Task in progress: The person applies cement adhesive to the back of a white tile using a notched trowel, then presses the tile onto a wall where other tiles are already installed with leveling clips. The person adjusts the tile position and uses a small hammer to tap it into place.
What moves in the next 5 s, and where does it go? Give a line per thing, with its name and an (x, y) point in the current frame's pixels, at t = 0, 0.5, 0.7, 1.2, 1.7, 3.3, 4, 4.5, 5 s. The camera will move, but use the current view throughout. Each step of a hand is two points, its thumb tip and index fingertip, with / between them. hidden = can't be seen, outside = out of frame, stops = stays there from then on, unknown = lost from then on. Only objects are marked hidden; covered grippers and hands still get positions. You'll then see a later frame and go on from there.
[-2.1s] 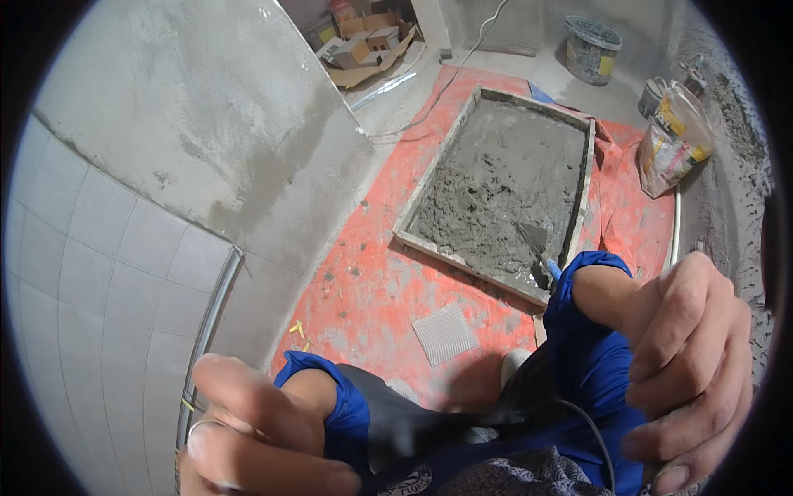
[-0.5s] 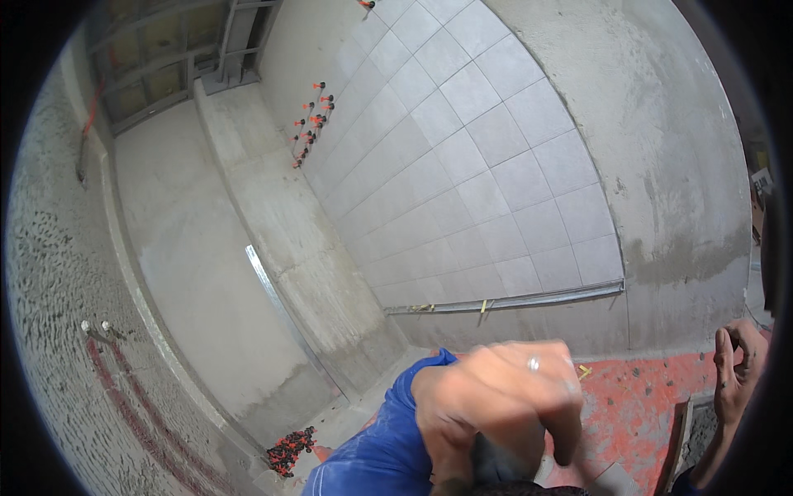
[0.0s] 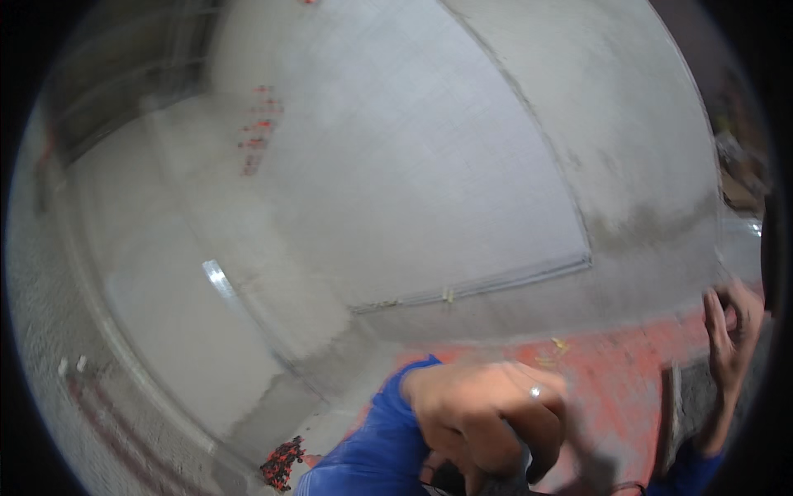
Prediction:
left hand: outside/(514, 477) (578, 428)/(602, 409) (541, 395)/(556, 365) (609, 361)/(616, 360) (618, 433)/(621, 423) (496, 326)/(496, 321) (480, 352)/(476, 357) (652, 389)/(668, 389) (626, 434)/(616, 448)
right hand: (714, 294)/(717, 289) (739, 294)/(744, 294) unknown

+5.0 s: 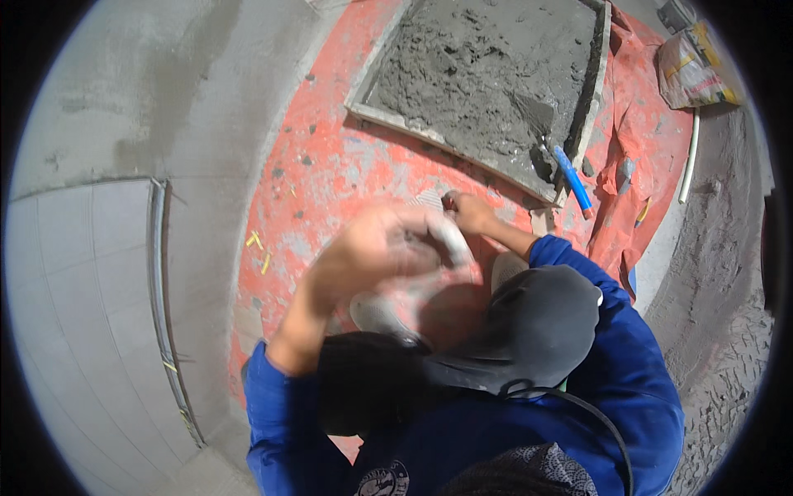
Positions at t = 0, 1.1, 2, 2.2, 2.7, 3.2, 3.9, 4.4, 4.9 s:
square white tile with ribbed back: (429, 206) (429, 206) (430, 235) (441, 245) outside hidden hidden hidden hidden
left hand: (435, 259)/(442, 265) outside/(481, 478) outside outside (214, 27)/(333, 8) unknown
right hand: (448, 216)/(447, 203) (444, 220)/(427, 194) (444, 222)/(440, 206) (444, 231)/(447, 225) outside unknown

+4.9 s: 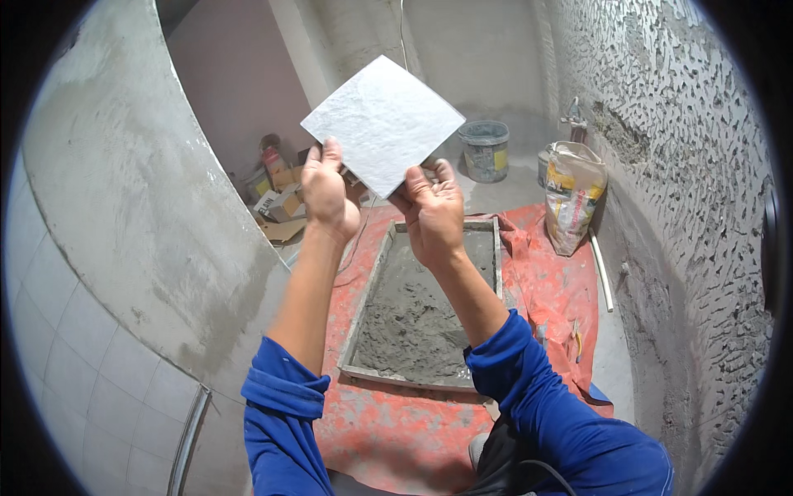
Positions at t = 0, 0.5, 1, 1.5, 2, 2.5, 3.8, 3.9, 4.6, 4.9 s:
square white tile with ribbed back: (383, 125) (339, 157) (383, 113) (407, 86) (250, 163) (249, 273) (265, 303) (262, 302) (232, 281) (241, 281)
left hand: (331, 135)/(344, 129) (282, 144)/(293, 142) (305, 102)/(345, 93) (319, 85)/(367, 75) (181, 178)/(228, 157) (199, 283)/(229, 262) (230, 311)/(250, 297) (229, 311)/(251, 297) (190, 301)/(222, 274) (197, 298)/(223, 279)
right hand: (418, 161)/(411, 157) (411, 169)/(388, 173) (461, 129)/(436, 131) (487, 93)/(461, 93) (348, 146)/(319, 156) (305, 246)/(296, 245) (303, 283)/(302, 287) (302, 284)/(302, 289) (290, 255)/(284, 262) (295, 240)/(285, 252)

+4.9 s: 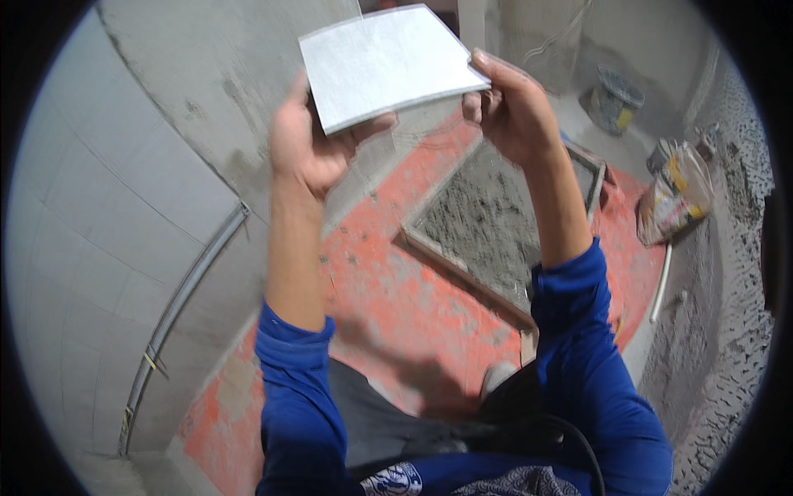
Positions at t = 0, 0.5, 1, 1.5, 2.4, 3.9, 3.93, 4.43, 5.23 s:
square white tile with ribbed back: (388, 67) (430, 39) hidden (680, 37) (405, 153) (407, 241) (406, 242) (383, 238) (404, 239)
trowel with blue handle: (555, 279) (555, 279) (555, 279) (555, 279) hidden (547, 271) (549, 271) (543, 304) (555, 282)
left hand: (298, 78)/(339, 70) (335, 35)/(389, 22) unknown
right hand: (481, 54)/(453, 63) (532, 37)/(501, 40) unknown

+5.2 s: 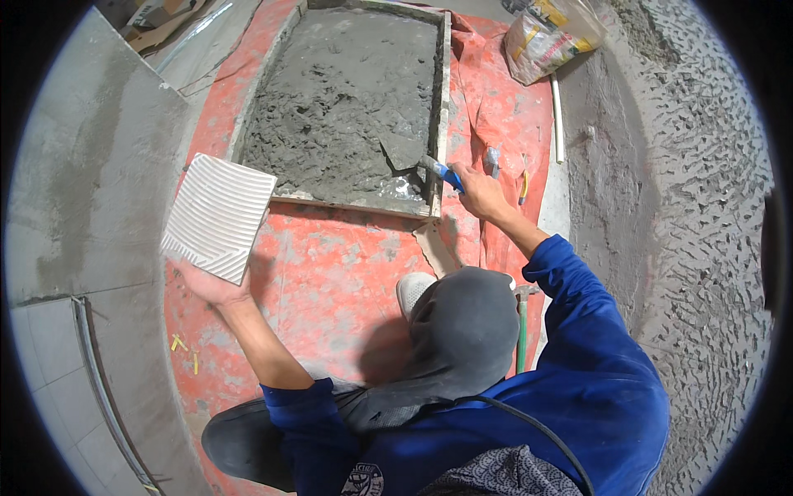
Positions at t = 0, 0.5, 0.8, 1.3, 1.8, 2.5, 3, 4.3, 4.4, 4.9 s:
square white tile with ribbed back: (219, 217) (218, 219) (215, 222) (214, 223) (200, 230) (204, 226) (195, 233) (197, 282) (195, 283) (205, 263)
trowel with blue handle: (429, 162) (421, 161) (421, 166) (421, 165) (417, 142) (369, 201) (298, 172) (293, 148) (300, 149) (316, 136)
left hand: (169, 248)/(185, 205) (166, 255)/(180, 209) (167, 255)/(179, 211) (166, 257)/(178, 212) (158, 270)/(163, 225) (160, 263)/(172, 221) (153, 276)/(158, 230) (165, 327)/(166, 289) (168, 320)/(166, 285) (166, 305)/(170, 265)
right hand: (461, 187)/(457, 170) (449, 181)/(461, 173) (444, 106)/(460, 97) (446, 194)/(458, 176) (458, 187)/(452, 168) (398, 220)/(406, 209) (355, 171)/(325, 156) (330, 126)/(317, 136) (338, 127)/(328, 135) (356, 118)/(329, 126)

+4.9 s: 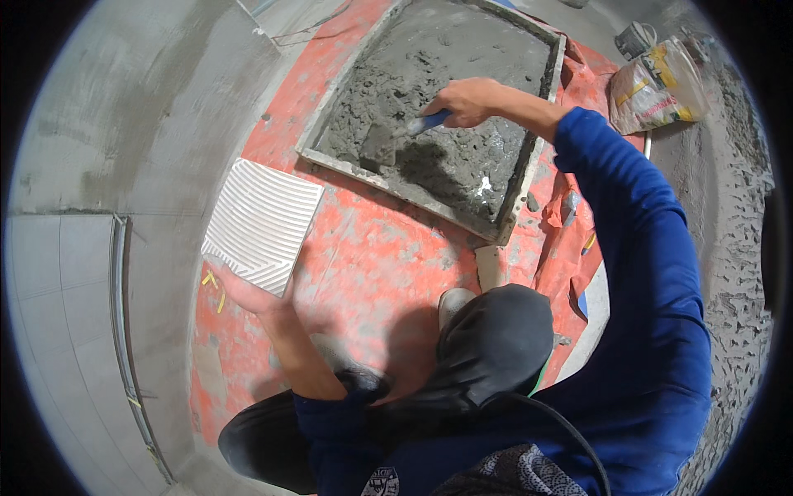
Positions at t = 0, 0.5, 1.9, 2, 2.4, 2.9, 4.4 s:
square white tile with ribbed back: (263, 226) (249, 247) (258, 227) (255, 232) (261, 207) (277, 217) (293, 207)
trowel with blue handle: (409, 129) (498, 178) (470, 63) (452, 71) (462, 110) (423, 82) (472, 114)
left hand: (211, 255)/(225, 218) (212, 271)/(217, 245) (207, 260)/(223, 215) (205, 267)/(218, 224) (205, 242)/(223, 196) (220, 244)/(243, 198) (236, 226)/(267, 182)
right hand: (453, 121)/(424, 120) (536, 161)/(515, 166) (491, 78)/(486, 72) (477, 82)/(474, 77) (494, 122)/(489, 115) (462, 93)/(450, 83) (480, 122)/(486, 124)

